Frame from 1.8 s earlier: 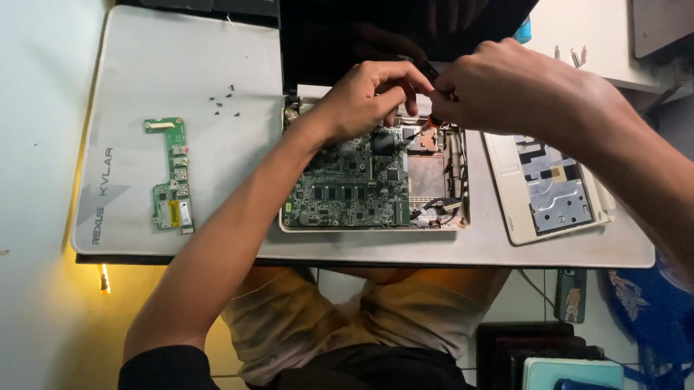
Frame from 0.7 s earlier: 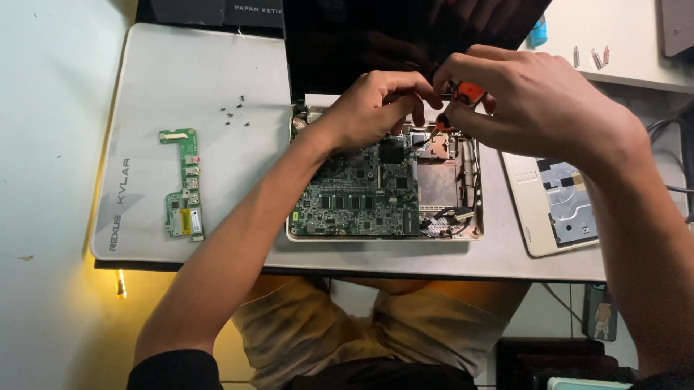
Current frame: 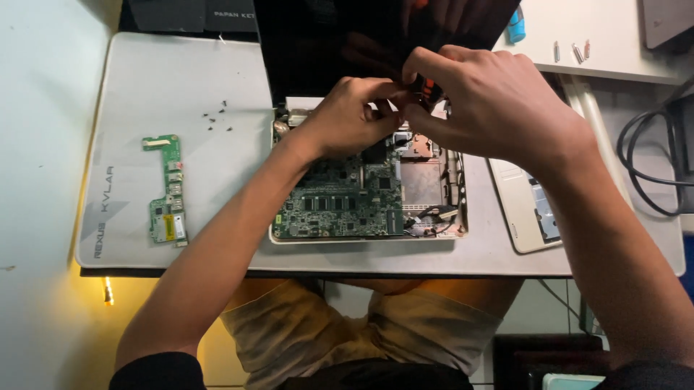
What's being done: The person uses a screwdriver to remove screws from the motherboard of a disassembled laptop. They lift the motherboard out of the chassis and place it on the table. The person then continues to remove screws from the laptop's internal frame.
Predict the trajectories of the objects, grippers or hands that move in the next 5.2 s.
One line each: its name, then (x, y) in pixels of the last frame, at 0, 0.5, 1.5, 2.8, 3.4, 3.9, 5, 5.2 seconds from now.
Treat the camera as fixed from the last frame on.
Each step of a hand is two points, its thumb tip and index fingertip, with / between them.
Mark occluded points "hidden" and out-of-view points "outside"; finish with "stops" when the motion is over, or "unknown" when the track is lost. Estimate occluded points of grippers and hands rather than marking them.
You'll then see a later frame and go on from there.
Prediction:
orange and black screwdriver: (427, 95) (433, 113) (436, 108) (511, 91) (462, 96) (434, 101) (386, 130) (386, 129)
yellow-taped display cable: (281, 128) (281, 128) (281, 128) (281, 128) (281, 128) (281, 128) (308, 151) (309, 151)
left hand: (404, 114)/(417, 106) (399, 134)/(417, 115) (404, 145)/(389, 140) (417, 144)/(417, 127) (253, 104)/(246, 116) (248, 85)/(220, 101) (310, 159)/(295, 142) (308, 156)/(297, 145)
right hand: (407, 111)/(423, 86) (418, 85)/(437, 88) (431, 96)/(431, 90) (516, 89)/(505, 79) (474, 83)/(468, 80) (452, 59)/(441, 75) (389, 116)/(402, 111) (389, 116)/(403, 112)

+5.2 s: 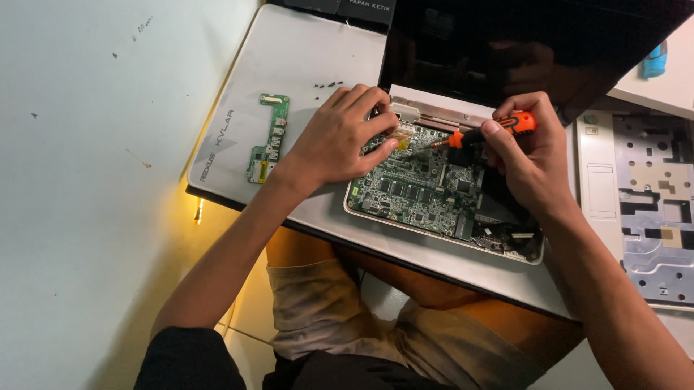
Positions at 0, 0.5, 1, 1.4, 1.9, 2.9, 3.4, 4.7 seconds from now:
orange and black screwdriver: (479, 133) (428, 123) (413, 151) (414, 155) (471, 129) (448, 115) (485, 91) (482, 154)
yellow-taped display cable: (398, 138) hidden hidden hidden (366, 93) (358, 81) (368, 75) (368, 75)
left hand: (395, 142)/(388, 130) (386, 118)/(386, 130) (395, 124)/(386, 125) (394, 129)/(388, 134) (356, 87)/(353, 91) (344, 73)/(345, 76) (351, 90)/(347, 82) (445, 231)/(464, 209)
right hand: (487, 120)/(502, 120) (427, 138)/(417, 113) (413, 155)/(415, 135) (411, 149)/(414, 136) (448, 106)/(446, 97) (442, 126)/(441, 107) (469, 100)/(469, 90) (477, 128)/(471, 107)

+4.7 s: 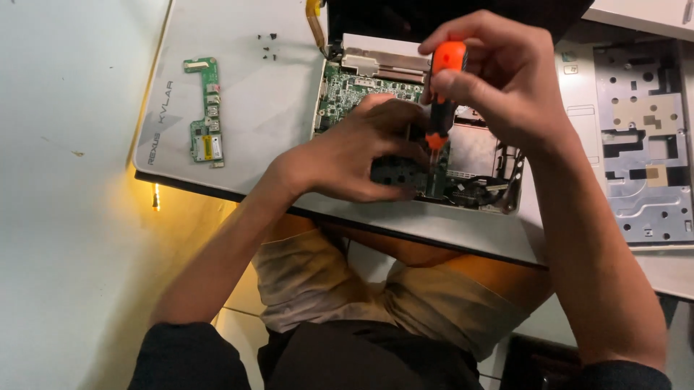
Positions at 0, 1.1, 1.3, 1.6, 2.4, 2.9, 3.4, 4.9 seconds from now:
orange and black screwdriver: (442, 106) (438, 163) (438, 165) (434, 184) (422, 176) (415, 184) (425, 178) (429, 189)
left hand: (413, 196)/(431, 170) (418, 188)/(426, 172) (418, 186)/(425, 172) (416, 193)/(425, 179) (414, 198)/(428, 174) (414, 200)/(424, 172) (406, 183)/(437, 134) (406, 185)/(420, 181)
right hand: (433, 75)/(427, 51) (426, 162)/(432, 130) (426, 163)/(433, 134) (419, 205)/(422, 168) (401, 180)/(455, 200) (405, 189)/(426, 185) (407, 203)/(403, 163) (411, 190)/(428, 175)

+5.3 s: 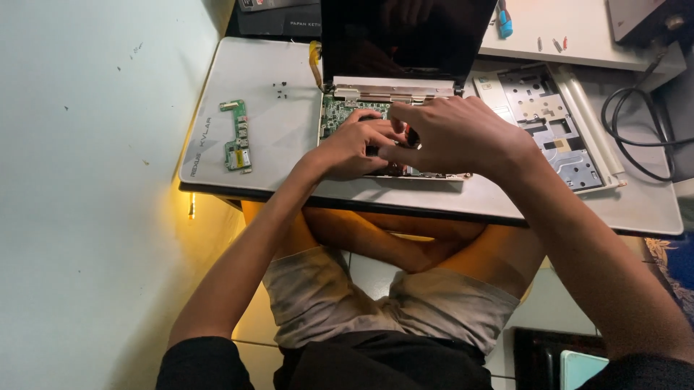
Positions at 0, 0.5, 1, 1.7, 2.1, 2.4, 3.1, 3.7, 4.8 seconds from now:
orange and black screwdriver: (411, 139) (412, 142) (413, 139) (409, 156) (408, 140) (420, 140) (431, 106) (373, 116) (451, 47)
left hand: (396, 163)/(400, 165) (390, 162)/(398, 166) (391, 160)/(401, 165) (389, 164)/(397, 165) (392, 163)/(397, 165) (398, 166)/(402, 164) (325, 111)/(317, 109) (276, 76)/(271, 67) (419, 141)/(429, 119)
right hand: (380, 153)/(402, 139) (399, 157)/(407, 139) (399, 141)/(416, 138) (402, 129)/(415, 135) (399, 156)/(411, 138) (408, 144)/(421, 134) (428, 109)/(432, 97) (364, 123)/(367, 110) (475, 11)/(442, 46)

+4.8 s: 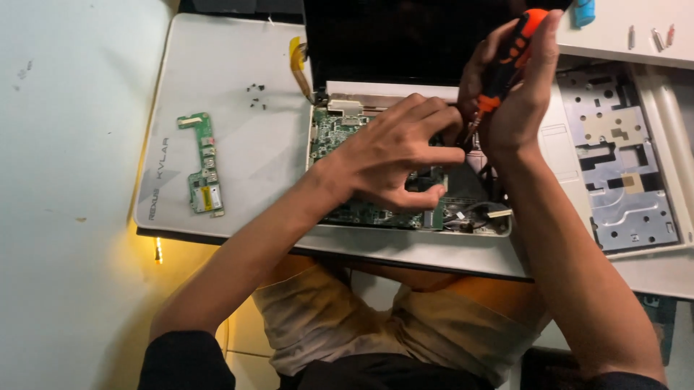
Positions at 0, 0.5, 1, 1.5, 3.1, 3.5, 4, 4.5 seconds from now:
orange and black screwdriver: (504, 70) (501, 73) (477, 89) (508, 87) hidden outside outside outside
green laptop motherboard: (380, 171) (379, 173) (380, 170) (402, 174) hidden (583, 117) (655, 189) (644, 185)
open Acer laptop with black screen: (418, 43) (418, 43) (418, 43) (435, 41) (403, 50) (415, 45) (406, 30) (429, 31)
left hand: (441, 190)/(458, 158) (427, 178)/(445, 155) (379, 108)/(385, 49) (330, 19)/outside (308, 43)/outside (319, 42)/outside (324, 66)/(314, 5) (325, 54)/(319, 3)
right hand: (558, 20)/(489, 62) (491, 70)/(469, 85) (427, 105)/(428, 108) (459, 101)/(446, 101) unknown

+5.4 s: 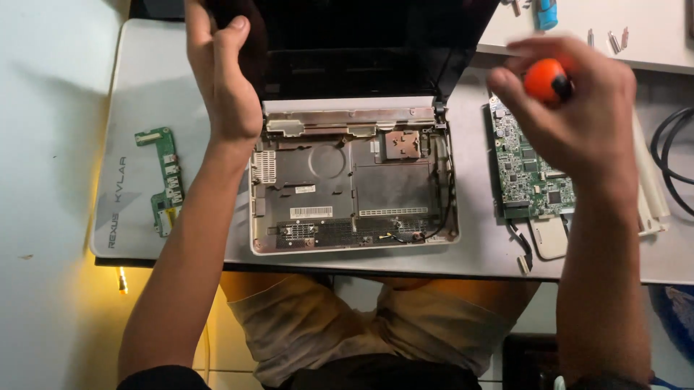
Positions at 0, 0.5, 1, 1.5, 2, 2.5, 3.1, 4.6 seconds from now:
orange and black screwdriver: (549, 83) (519, 42) (516, 41) (524, 47) (511, 45) (503, 46) (500, 26) (491, 36)
left hand: (240, 26)/outside (366, 124)/(374, 106) (402, 182)/(426, 136) (404, 180)/(426, 128) (403, 179)/(424, 129) (450, 214)/(425, 139) (446, 222)/(423, 135) (446, 224)/(424, 135)
right hand: (491, 79)/(513, 47) (461, 42)/(488, 29) (462, 38)/(495, 52) (464, 50)/(505, 68) (458, 44)/(490, 49) (469, 26)/(496, 69) (464, 7)/(491, 55) (447, 35)/(487, 44)

